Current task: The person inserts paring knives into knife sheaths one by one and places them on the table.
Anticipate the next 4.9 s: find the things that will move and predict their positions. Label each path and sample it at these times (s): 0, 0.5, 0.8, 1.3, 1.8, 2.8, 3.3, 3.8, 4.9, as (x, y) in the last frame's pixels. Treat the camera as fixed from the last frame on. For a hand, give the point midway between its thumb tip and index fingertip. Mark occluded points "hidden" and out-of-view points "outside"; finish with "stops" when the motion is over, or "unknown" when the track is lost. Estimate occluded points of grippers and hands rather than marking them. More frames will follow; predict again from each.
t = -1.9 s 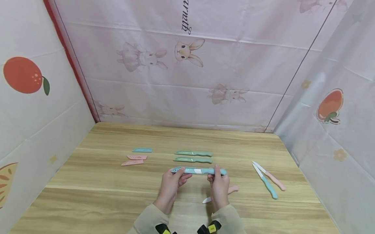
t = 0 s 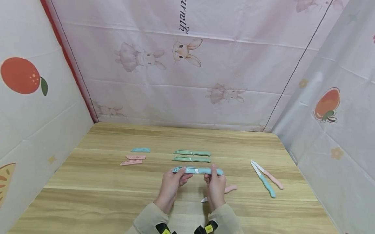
blue paring knife: (203, 171) (202, 172) (200, 170) (198, 165) (198, 161) (194, 165) stops
blue knife sheath: (183, 170) (184, 171) (184, 169) (184, 164) (183, 160) (181, 164) stops
left hand: (184, 168) (184, 168) (179, 166) (171, 163) (172, 163) (171, 168) (171, 169) (170, 169) (132, 146)
right hand: (210, 168) (210, 168) (212, 166) (215, 165) (210, 164) (200, 167) (199, 168) (199, 168) (231, 167)

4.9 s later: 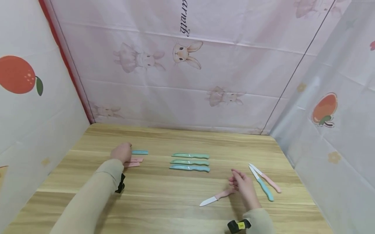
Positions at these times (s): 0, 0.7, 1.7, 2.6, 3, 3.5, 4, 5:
turquoise paring knife: (261, 182) (261, 182) (261, 181) (259, 176) (253, 172) (227, 171) (213, 174) (211, 176)
turquoise knife sheath: (139, 152) (138, 152) (145, 167) (163, 176) (168, 174) (175, 174) stops
left hand: (129, 148) (130, 153) (142, 163) (160, 172) (164, 171) (171, 171) stops
right hand: (230, 170) (257, 178) (265, 191) (262, 180) (258, 172) (236, 167) (222, 168) (219, 170)

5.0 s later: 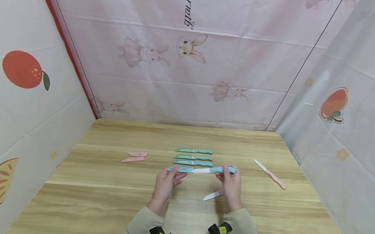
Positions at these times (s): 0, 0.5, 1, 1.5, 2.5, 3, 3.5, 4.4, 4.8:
turquoise paring knife: (214, 170) (211, 171) (208, 171) (207, 172) (205, 173) (204, 173) (203, 173) (201, 168) (200, 165)
right hand: (223, 165) (220, 167) (217, 167) (216, 167) (213, 169) (213, 169) (212, 170) (215, 166) (219, 164)

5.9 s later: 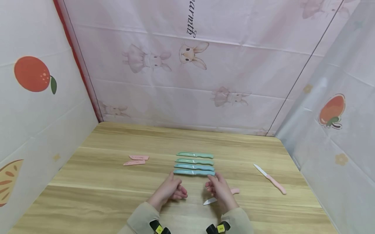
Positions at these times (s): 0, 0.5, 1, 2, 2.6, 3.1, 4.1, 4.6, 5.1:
pink paring knife: (221, 196) (221, 196) (221, 196) (221, 196) (219, 195) (217, 194) (219, 176) (219, 178) (215, 178)
pink knife sheath: (135, 162) (135, 162) (135, 162) (136, 162) (142, 169) (158, 173) (183, 178) stops
left hand: (174, 175) (173, 176) (172, 173) (127, 166) (136, 171) (153, 170) (180, 176) stops
right hand: (209, 173) (204, 175) (207, 174) (226, 185) (227, 198) (223, 195) (230, 173) (228, 174) (224, 174)

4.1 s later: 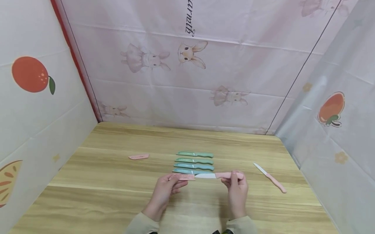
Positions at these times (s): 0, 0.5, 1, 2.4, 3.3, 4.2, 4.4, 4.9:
pink paring knife: (219, 175) (219, 177) (215, 177) (209, 177) stops
right hand: (230, 172) (228, 173) (224, 173) (216, 174) stops

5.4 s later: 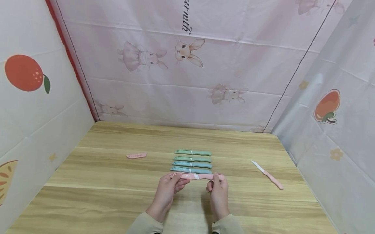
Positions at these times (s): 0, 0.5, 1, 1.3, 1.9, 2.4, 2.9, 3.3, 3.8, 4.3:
pink paring knife: (203, 176) (204, 177) (203, 176) (202, 175) (198, 174) (196, 178) stops
left hand: (181, 173) (183, 173) (183, 173) (183, 171) (179, 176) (177, 175) (178, 174) (177, 174) (147, 156) (134, 157)
right hand: (212, 174) (213, 174) (213, 174) (216, 172) (211, 172) (207, 181) (207, 180) (208, 180) (217, 180) (227, 177)

